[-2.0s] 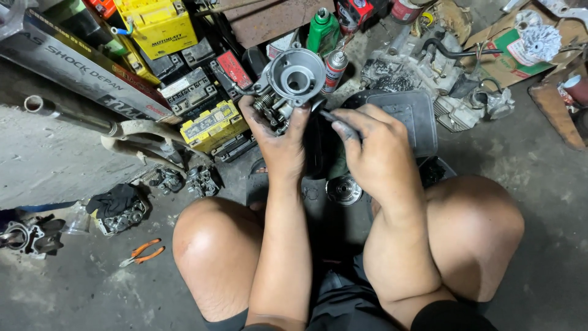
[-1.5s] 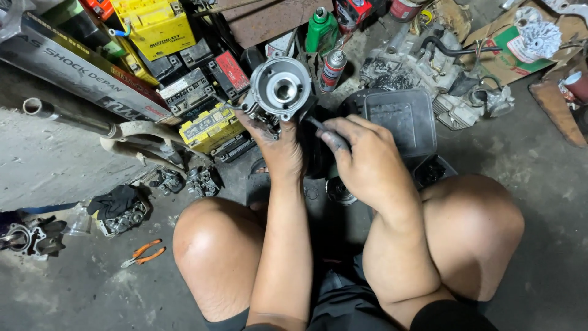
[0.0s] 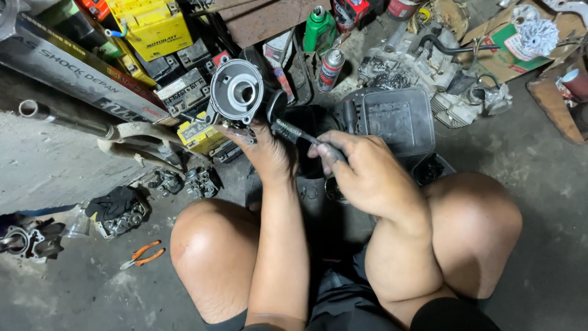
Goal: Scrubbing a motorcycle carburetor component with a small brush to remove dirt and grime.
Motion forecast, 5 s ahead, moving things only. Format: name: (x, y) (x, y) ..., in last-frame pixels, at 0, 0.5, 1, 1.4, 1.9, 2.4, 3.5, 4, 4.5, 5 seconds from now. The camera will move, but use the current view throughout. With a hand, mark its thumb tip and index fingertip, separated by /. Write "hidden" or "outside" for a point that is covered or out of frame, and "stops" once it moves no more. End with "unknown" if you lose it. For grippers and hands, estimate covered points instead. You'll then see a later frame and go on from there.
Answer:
silver metal carburetor: (239, 99) (253, 91) (277, 88) (281, 89) (283, 89) (290, 91) (289, 93) (291, 91) (290, 91) (298, 86)
small dark scrubbing brush: (305, 137) (329, 121) (330, 126) (339, 121) (349, 110) (337, 117) (344, 117) (331, 122) (331, 132) (359, 88)
left hand: (261, 113)/(222, 112) (269, 114)/(223, 112) (293, 94)/(246, 94) (294, 92)/(251, 94) (292, 91)/(251, 92) (285, 90)/(258, 91) (287, 93)/(258, 93) (285, 91)/(260, 91) (282, 93)/(261, 91) (259, 103)/(268, 87)
right hand: (325, 150)/(314, 154) (340, 129)/(331, 123) (330, 129)/(323, 123) (349, 130)/(344, 122) (359, 118)/(353, 112) (353, 122)/(341, 118) (356, 123)/(347, 119) (344, 129)/(337, 125) (346, 137)/(339, 133) (358, 106)/(350, 97)

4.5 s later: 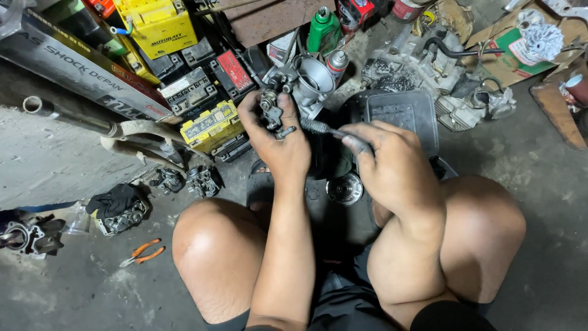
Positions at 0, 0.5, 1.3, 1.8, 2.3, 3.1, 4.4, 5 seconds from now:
silver metal carburetor: (292, 92) (301, 86) (262, 89) (256, 96) (256, 97) (273, 99) stops
small dark scrubbing brush: (333, 132) (362, 89) (335, 110) (331, 106) (327, 100) (322, 127) (334, 124) (326, 129)
left hand: (284, 93)/(263, 91) (261, 103)/(270, 88) (235, 109)/(248, 95) (221, 121)/(231, 98) (238, 118)/(244, 97) (262, 128)/(241, 91) (261, 129)/(238, 92) (264, 123)/(242, 97)
right hand: (348, 138)/(341, 134) (360, 107)/(352, 98) (343, 123)/(343, 113) (322, 130)/(319, 128) (339, 111)/(339, 106) (339, 133)/(333, 131) (349, 128)/(342, 125) (339, 131)/(331, 132)

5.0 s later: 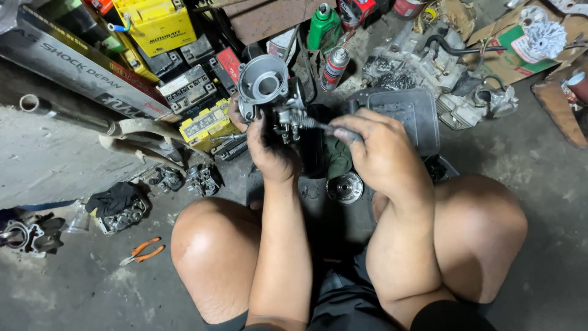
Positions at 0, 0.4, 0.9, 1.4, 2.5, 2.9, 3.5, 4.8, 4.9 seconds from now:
silver metal carburetor: (272, 94) (271, 93) (269, 91) (279, 91) (308, 94) (306, 93) (300, 96) (283, 92) (279, 93)
small dark scrubbing brush: (325, 127) (324, 121) (329, 119) (333, 117) (332, 121) (332, 124) (325, 126) (329, 121) (334, 122)
left hand: (263, 121)/(241, 94) (247, 106)/(265, 103) (251, 104)/(267, 106) (267, 111)/(259, 102) (290, 111)/(275, 86) (265, 110)/(275, 84) (259, 115)/(262, 85) (246, 111)/(256, 87) (236, 113)/(250, 87)
right hand: (338, 129)/(330, 130) (337, 125)/(332, 123) (341, 124)/(338, 120) (344, 121)/(339, 116) (345, 125)/(337, 124) (348, 128)/(339, 128) (341, 129)/(332, 131) (342, 125)/(337, 124) (346, 126)/(341, 124)

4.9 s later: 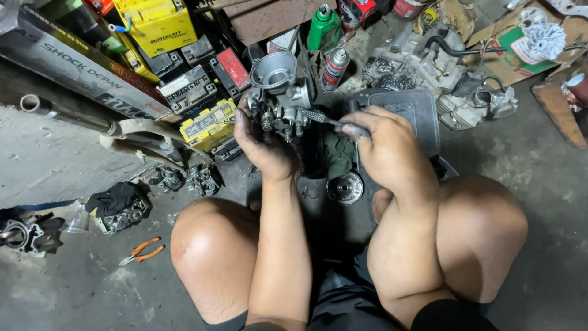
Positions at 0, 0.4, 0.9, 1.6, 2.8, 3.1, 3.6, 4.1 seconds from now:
silver metal carburetor: (279, 94) (271, 99) (267, 104) (271, 103) (285, 111) (286, 109) (289, 94) (313, 104)
small dark scrubbing brush: (334, 122) (339, 121) (335, 126) (322, 139) (321, 148) (322, 141) (328, 131) (326, 136)
left hand: (236, 113)/(250, 87) (217, 121)/(238, 99) (201, 119)/(236, 95) (208, 120)/(238, 97) (245, 151)/(265, 104) (240, 139)/(254, 93) (248, 112)/(259, 85) (277, 103)/(293, 84)
right hand: (347, 127)/(341, 125) (353, 125)/(348, 123) (349, 130)/(341, 130) (337, 139)/(331, 140) (338, 151)/(332, 152) (337, 145)/(329, 142) (344, 136)/(336, 132) (340, 138)/(329, 137)

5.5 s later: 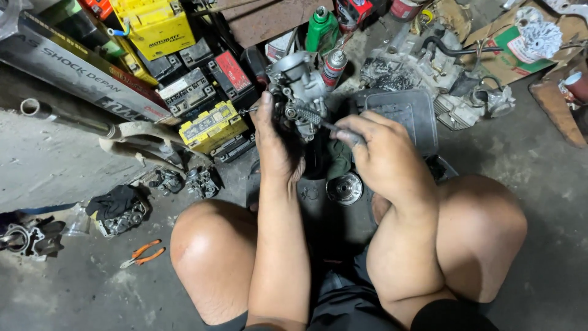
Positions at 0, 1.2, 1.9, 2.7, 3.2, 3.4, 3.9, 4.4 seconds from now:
silver metal carburetor: (298, 92) (310, 77) (308, 76) (310, 82) (307, 92) (308, 90) (305, 95) (304, 101)
small dark scrubbing brush: (327, 125) (335, 127) (339, 129) (338, 122) (347, 134) (355, 132) (355, 129) (347, 141)
left hand: (265, 86)/(272, 87) (292, 64)/(278, 64) (299, 73)/(285, 60) (288, 74)/(267, 78) (283, 90)/(281, 85) (281, 93)/(280, 88) (272, 96)/(270, 86) (271, 107)/(274, 97)
right hand: (343, 134)/(334, 131) (349, 132)/(341, 133) (352, 135)/(346, 134) (347, 130)/(346, 134) (361, 137)/(357, 147) (370, 138)/(364, 145) (367, 133)/(359, 135) (360, 145)/(357, 149)

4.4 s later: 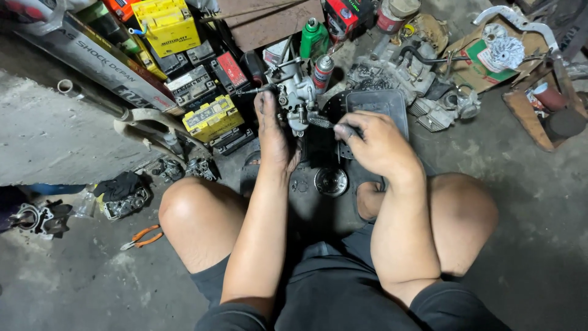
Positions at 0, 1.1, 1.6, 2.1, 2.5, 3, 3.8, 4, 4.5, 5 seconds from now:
silver metal carburetor: (294, 92) (292, 89) (295, 92) (293, 92) (293, 94) (294, 95) (301, 101) (301, 100) (304, 107) (304, 101)
small dark scrubbing brush: (331, 126) (323, 127) (330, 127) (329, 139) (331, 133) (326, 137) (336, 136) (323, 139) (331, 136) (332, 129)
left hand: (264, 94)/(267, 88) (284, 92)/(269, 88) (282, 99)/(267, 92) (279, 95)/(259, 90) (267, 96)/(261, 89) (275, 97)/(262, 90) (277, 98)/(282, 96) (276, 92)/(280, 88) (281, 95)/(282, 87) (313, 111)/(288, 87)
right hand: (342, 129)/(340, 133) (331, 130)/(327, 134) (340, 128)/(335, 132) (340, 140)/(337, 145) (341, 135)/(335, 136) (339, 140)/(333, 142) (338, 132)/(332, 135) (334, 141)/(330, 145) (342, 140)/(336, 142) (342, 131)/(334, 136)

